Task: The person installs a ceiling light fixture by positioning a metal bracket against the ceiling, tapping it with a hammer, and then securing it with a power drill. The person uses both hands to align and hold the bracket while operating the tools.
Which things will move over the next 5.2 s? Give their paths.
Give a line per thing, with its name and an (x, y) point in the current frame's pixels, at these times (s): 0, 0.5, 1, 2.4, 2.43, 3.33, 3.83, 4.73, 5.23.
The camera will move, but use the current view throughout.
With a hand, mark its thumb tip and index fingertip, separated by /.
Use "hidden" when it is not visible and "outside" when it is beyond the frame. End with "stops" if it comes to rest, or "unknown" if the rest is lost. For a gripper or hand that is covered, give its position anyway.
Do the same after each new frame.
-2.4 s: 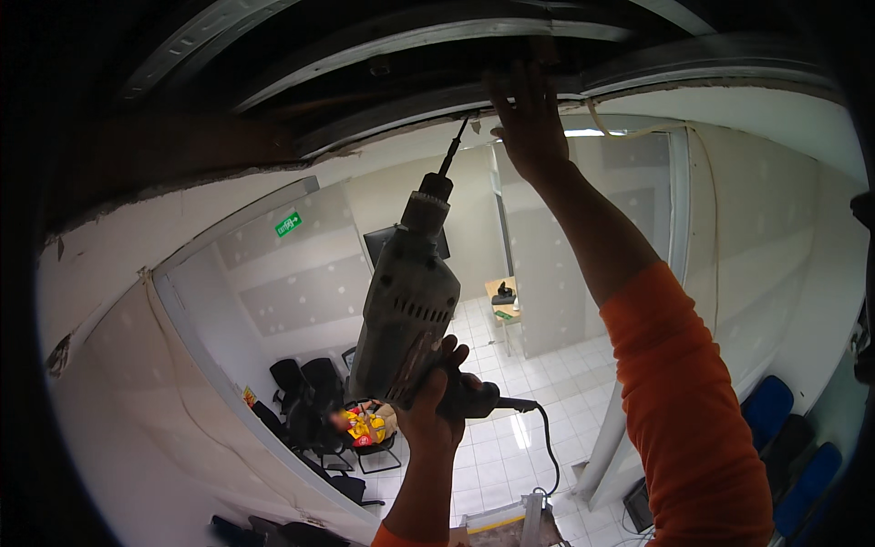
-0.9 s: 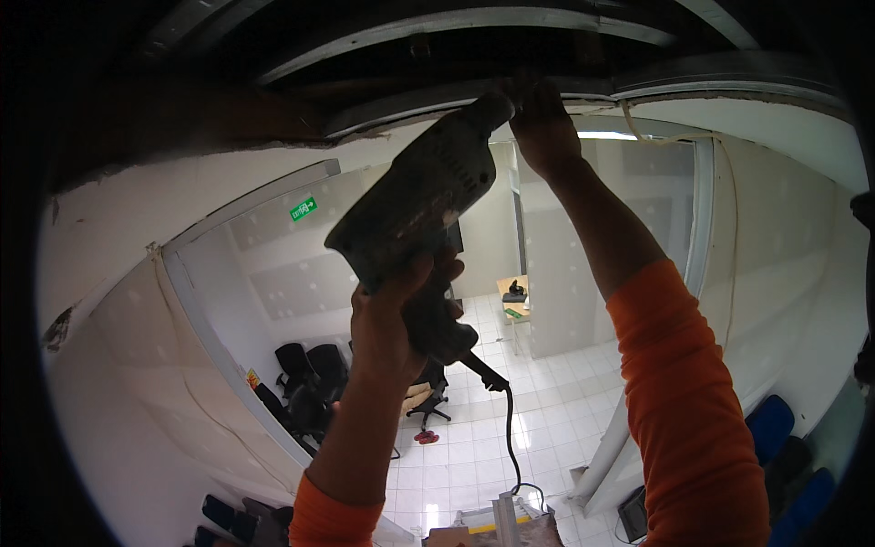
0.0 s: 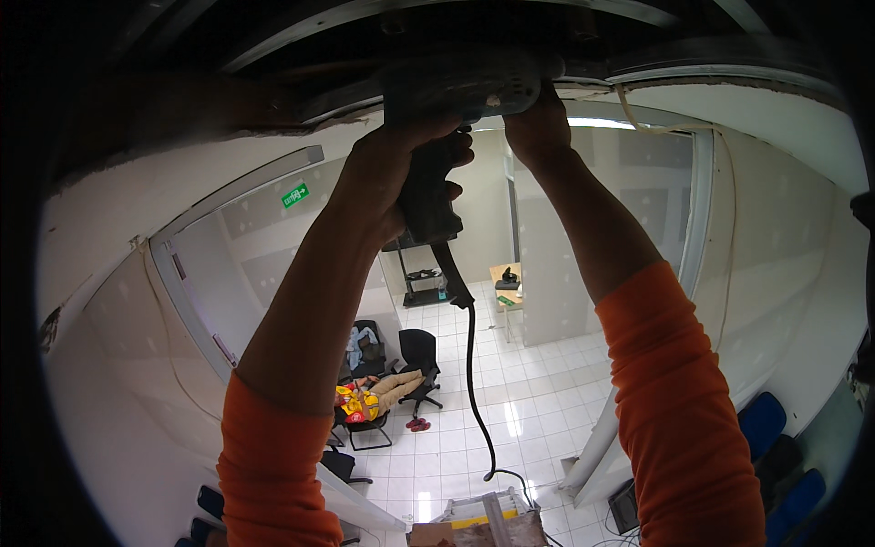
grey corded power drill: (451, 98) (460, 83) (472, 78) (476, 72) (476, 72) (477, 72) (478, 71) (496, 69) (487, 124)
left hand: (462, 115)/(448, 120) (473, 97)/(457, 99) (487, 92)/(467, 94) (501, 93)/(478, 96) (503, 93)/(479, 96) (500, 92)/(479, 96) (509, 96)/(477, 94) (522, 84)/(505, 88) (501, 172)/(494, 167)
right hand: (506, 103)/(504, 80) (503, 93)/(492, 80) (501, 97)/(494, 85) (503, 96)/(491, 85) (504, 96)/(492, 85) (502, 97)/(491, 79) (504, 98)/(489, 79) (508, 113)/(498, 105) (538, 199)/(548, 162)

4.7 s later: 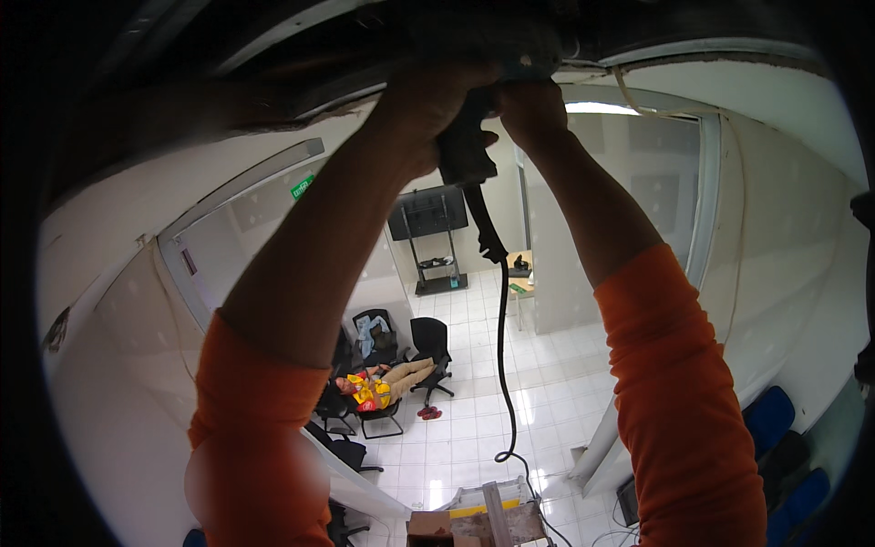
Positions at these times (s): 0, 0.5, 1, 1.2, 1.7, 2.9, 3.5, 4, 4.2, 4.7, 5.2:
grey corded power drill: (481, 55) (472, 110) (548, 446) (574, 481) (580, 536) outside outside outside outside outside outside
left hand: (507, 69)/(493, 73) (486, 158)/(482, 153) (508, 485)/(494, 444) (527, 511)/(520, 492) outside/(505, 540) outside/(385, 529) outside/(361, 538) outside/(381, 533) outside/(382, 536) outside/(417, 530) outside/(465, 532)
right hand: (504, 99)/(494, 91) (534, 184)/(543, 147) (555, 507)/(529, 425) (580, 535)/(541, 464) outside/(534, 505) outside/(486, 514) (478, 80)/(469, 40) (480, 74)/(480, 55) (458, 121)/(457, 83) outside outside

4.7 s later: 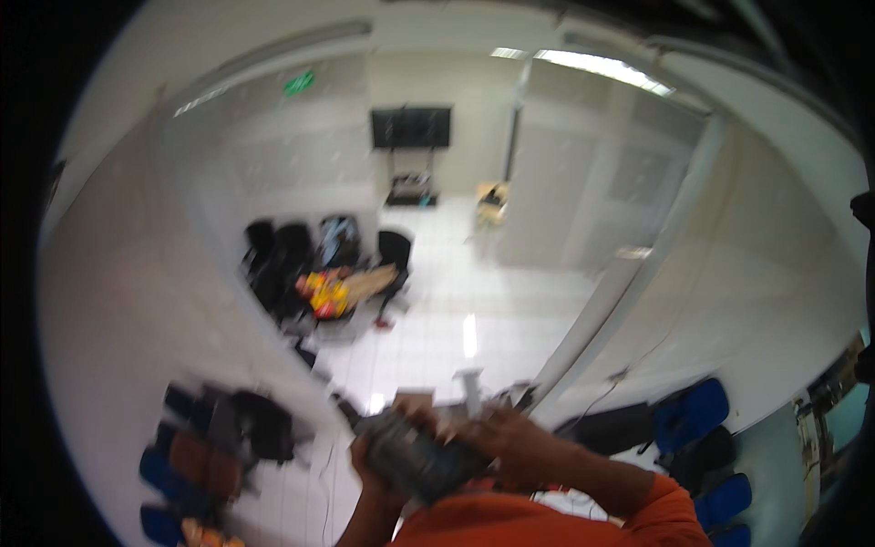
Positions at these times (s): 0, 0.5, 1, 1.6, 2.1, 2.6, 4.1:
grey corded power drill: (417, 455) (457, 458) (472, 449) (487, 438) (488, 442) (489, 439) (464, 443)
left hand: (354, 435)/(403, 409) (410, 437)/(455, 409) (416, 467)/(380, 443) (402, 450)/(388, 433) (393, 450)/(386, 435) (390, 453)/(381, 438) (485, 488)/(481, 446)
right hand: (478, 478)/(457, 429) (502, 482)/(483, 433) (510, 485)/(506, 435) (527, 470)/(516, 431) (531, 468)/(517, 432) (544, 448)/(518, 425) (522, 497)/(503, 459)

